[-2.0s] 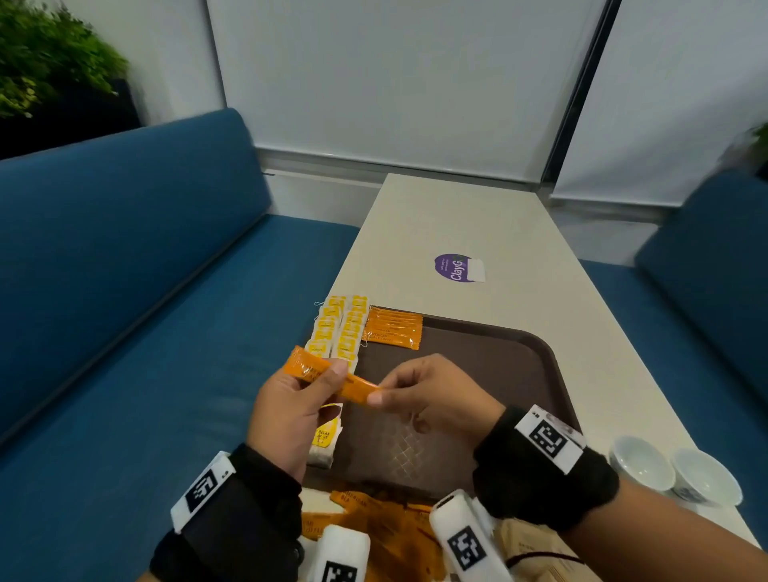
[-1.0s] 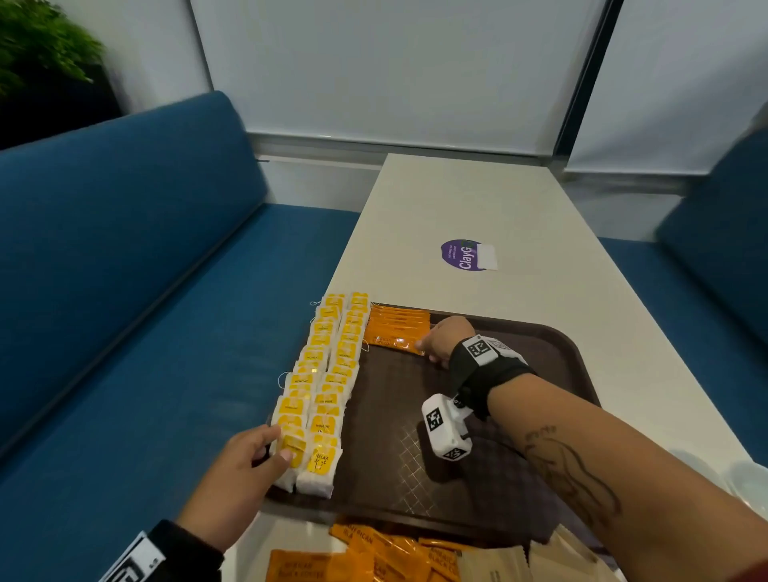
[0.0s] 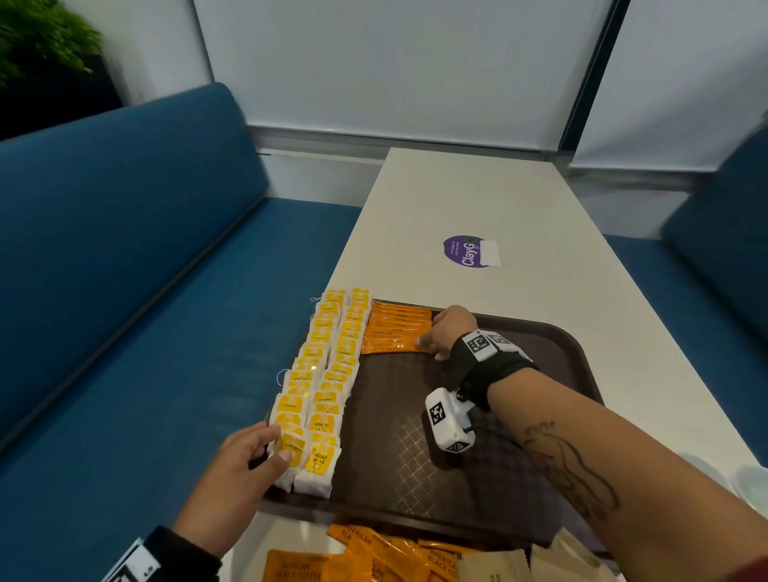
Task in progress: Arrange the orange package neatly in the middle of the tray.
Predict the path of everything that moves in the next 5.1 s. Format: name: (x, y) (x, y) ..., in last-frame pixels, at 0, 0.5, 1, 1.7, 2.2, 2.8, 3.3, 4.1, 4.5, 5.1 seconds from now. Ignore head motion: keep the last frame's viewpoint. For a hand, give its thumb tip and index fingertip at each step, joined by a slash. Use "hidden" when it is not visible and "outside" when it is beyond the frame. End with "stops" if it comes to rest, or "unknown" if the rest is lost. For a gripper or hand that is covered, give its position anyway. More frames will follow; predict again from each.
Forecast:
right hand: (414, 342)/(434, 327) (397, 354)/(406, 339) (395, 348)/(404, 333) (390, 350)/(402, 335) (392, 338)/(408, 305) (396, 341)/(424, 301) stops

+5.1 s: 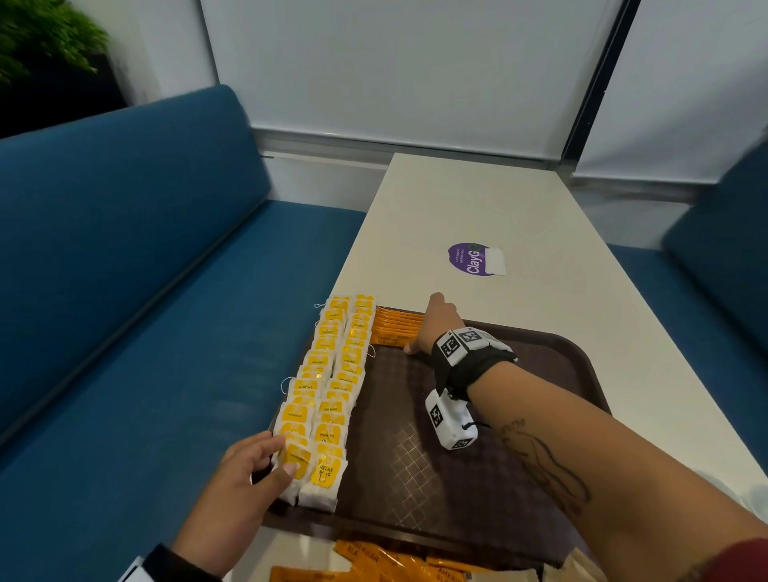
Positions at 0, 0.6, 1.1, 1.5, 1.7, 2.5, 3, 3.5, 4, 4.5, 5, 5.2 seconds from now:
pile of orange packets: (388, 566) (388, 566) (388, 566) outside (397, 581) (374, 565) (369, 581) outside stops
handful of orange packets: hidden hidden hidden hidden hidden hidden hidden (414, 504) (348, 516) (320, 517) (295, 494) (296, 492)
orange stick packet: hidden hidden hidden hidden hidden hidden hidden hidden hidden outside (382, 561) (404, 557)
left hand: (292, 465)/(290, 435) (299, 457)/(290, 426) outside/(337, 577) outside outside outside outside (344, 518)/(373, 512) (382, 484)/(392, 468) (360, 481)/(363, 457) (324, 447)/(341, 437) (343, 461)/(341, 438)
right hand: (404, 350)/(429, 309) (411, 326)/(444, 307) outside/(467, 575) outside outside outside outside (395, 546)/(389, 501) (355, 547)/(344, 523) (377, 514)/(362, 496) (433, 457)/(426, 455) (457, 445)/(429, 428)

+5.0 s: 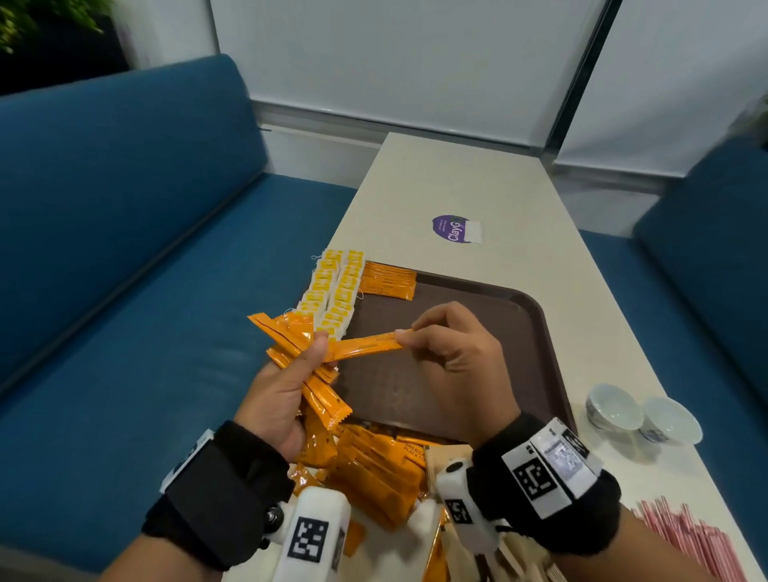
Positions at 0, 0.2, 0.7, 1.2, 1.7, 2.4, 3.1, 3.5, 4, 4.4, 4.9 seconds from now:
handful of orange packets: (300, 366) (301, 364) (319, 370) (285, 379) (282, 385) (287, 387) (303, 379) (318, 375) (305, 377) (303, 365) (308, 377)
orange stick packet: (362, 347) (375, 343) (374, 331) (401, 286) (387, 286) (384, 288) stops
orange stick packet: hidden hidden hidden hidden hidden hidden hidden (314, 338) (352, 319) (352, 314) (399, 289)
left hand: (322, 334)/(335, 331) (336, 346)/(335, 330) (363, 362)/(357, 338) (310, 351)/(320, 350) (307, 360)/(317, 357) (309, 364)/(320, 363) (326, 358)/(319, 343) (345, 361)/(349, 354) (308, 329)/(328, 335) (334, 344)/(329, 334) (332, 351)/(332, 356)
right hand: (401, 335)/(397, 338) (420, 333)/(399, 314) (358, 353)/(354, 356) (427, 301)/(421, 295) (405, 290)/(399, 288) (393, 297)/(409, 292) (386, 293)/(403, 285) (342, 380)/(339, 356) (400, 307)/(398, 313) (392, 316)/(396, 299) (397, 318)/(399, 314)

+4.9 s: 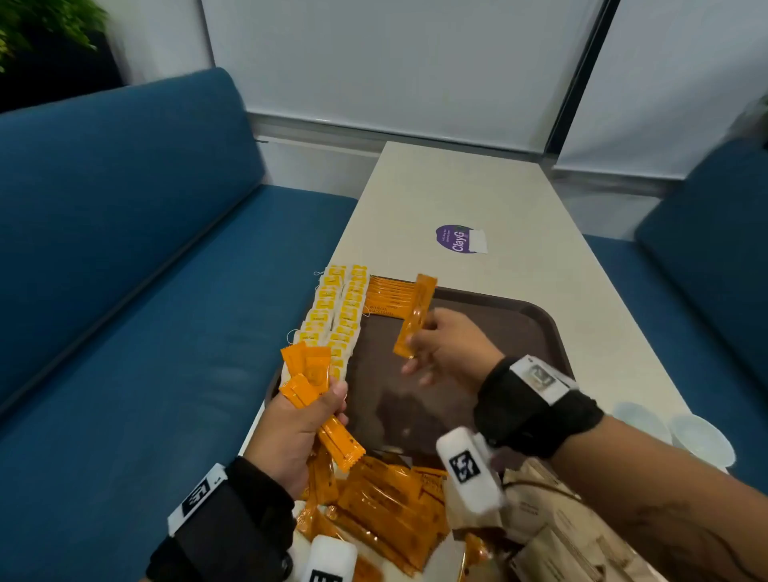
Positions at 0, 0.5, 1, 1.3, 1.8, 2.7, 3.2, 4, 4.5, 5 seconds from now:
handful of orange packets: (317, 408) (307, 419) (306, 423) (311, 423) (315, 418) (315, 419) (316, 404) (315, 410) (309, 414) (318, 416)
orange stick packet: (415, 316) (400, 318) (389, 313) (388, 314) (390, 320) (390, 320) (390, 320) hidden hidden hidden
orange stick packet: hidden hidden hidden hidden hidden (351, 385) (362, 398) (405, 320) (389, 320) (386, 320)
left hand: (341, 379)/(341, 385) (327, 389)/(327, 387) (324, 393)/(326, 385) (327, 393)/(324, 385) (332, 389)/(334, 396) (345, 378)/(340, 369) (357, 382)/(349, 381) (325, 371)/(341, 378) (319, 380)/(337, 383) (328, 386)/(346, 387)
right hand: (408, 339)/(410, 335) (416, 319)/(413, 320) (396, 299)/(405, 304) (399, 315)/(413, 314) (400, 322)/(414, 315) (376, 393)/(374, 405) (362, 393)/(363, 365) (414, 318)/(415, 309) (389, 320)/(405, 317) (397, 325)/(413, 312)

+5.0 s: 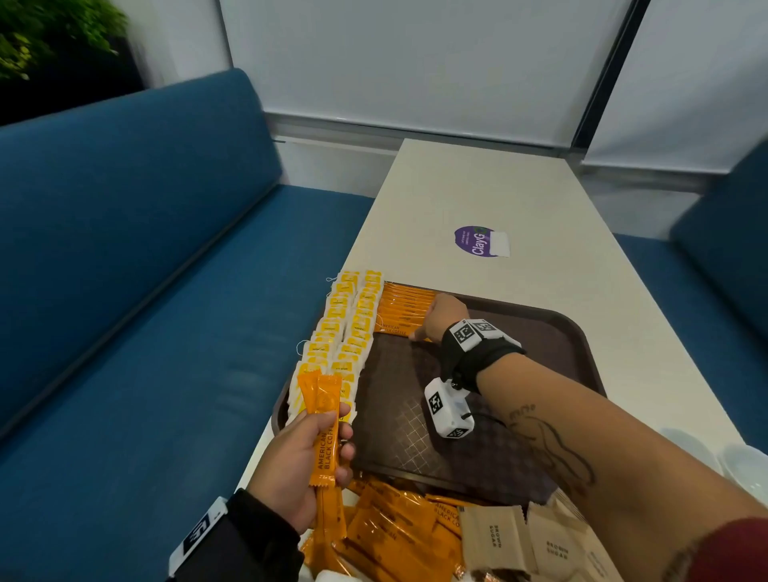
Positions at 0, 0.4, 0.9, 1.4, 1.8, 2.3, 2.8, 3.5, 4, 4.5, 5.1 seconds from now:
handful of orange packets: (325, 438) (331, 437) (340, 439) (312, 443) (314, 444) (313, 449) (323, 445) (321, 415) (327, 426) hidden hidden
orange stick packet: hidden hidden (366, 413) (391, 340) (423, 340) (403, 336) (402, 336) (404, 345) stops
orange stick packet: hidden hidden hidden hidden hidden hidden hidden hidden hidden (307, 407) (314, 386)
left hand: (336, 405)/(355, 407) (340, 396)/(360, 402) (380, 430)/(370, 418) (341, 405)/(350, 392) (335, 432)/(345, 396) (335, 435)/(346, 401) (341, 428)/(349, 403) (336, 391)/(355, 384) (307, 384)/(346, 391) (362, 425)/(334, 428) (353, 408)/(334, 410)
right hand: (412, 335)/(429, 322) (402, 331)/(420, 329) (372, 389)/(370, 369) (425, 338)/(430, 338) (452, 343)/(450, 343) (418, 328)/(427, 332) (411, 339)/(430, 332) (337, 473)/(364, 440) (354, 454)/(348, 428) (371, 421)/(367, 413) (414, 385)/(408, 376)

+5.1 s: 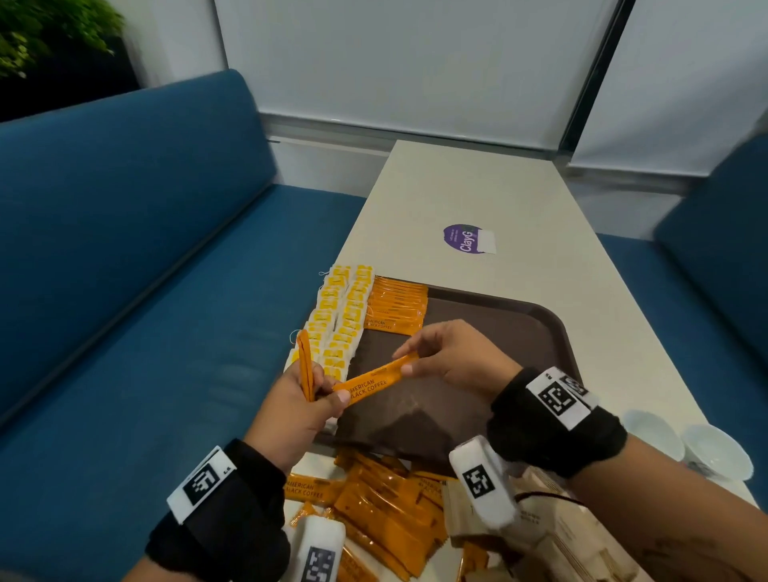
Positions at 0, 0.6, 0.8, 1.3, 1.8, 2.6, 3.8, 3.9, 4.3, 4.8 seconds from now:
pile of orange packets: (384, 509) (384, 509) (384, 509) (384, 509) (384, 509) (384, 509) (384, 509) (384, 509) (375, 513) (357, 510)
orange stick packet: (374, 380) (393, 331) (392, 333) (390, 334) (391, 336) (393, 340) hidden hidden hidden hidden
orange stick packet: (306, 368) (305, 375) (310, 374) (321, 376) (354, 378) (393, 356) (392, 338) stops
left hand: (342, 389)/(324, 389) (321, 372)/(334, 376) (326, 378)/(338, 382) (337, 389)/(349, 390) (361, 387)/(377, 387) (322, 405)/(332, 392) (305, 410)/(298, 388) (316, 420)/(310, 394) (342, 555)/(354, 457) (319, 523)/(340, 468)
right hand: (400, 368)/(394, 360) (415, 335)/(417, 333) (404, 329)/(413, 331) (404, 333)/(419, 328) (369, 331)/(382, 340) (429, 364)/(427, 356) (401, 336)/(420, 329) (404, 331)/(424, 323) (373, 520)/(388, 464) outside/(376, 494)

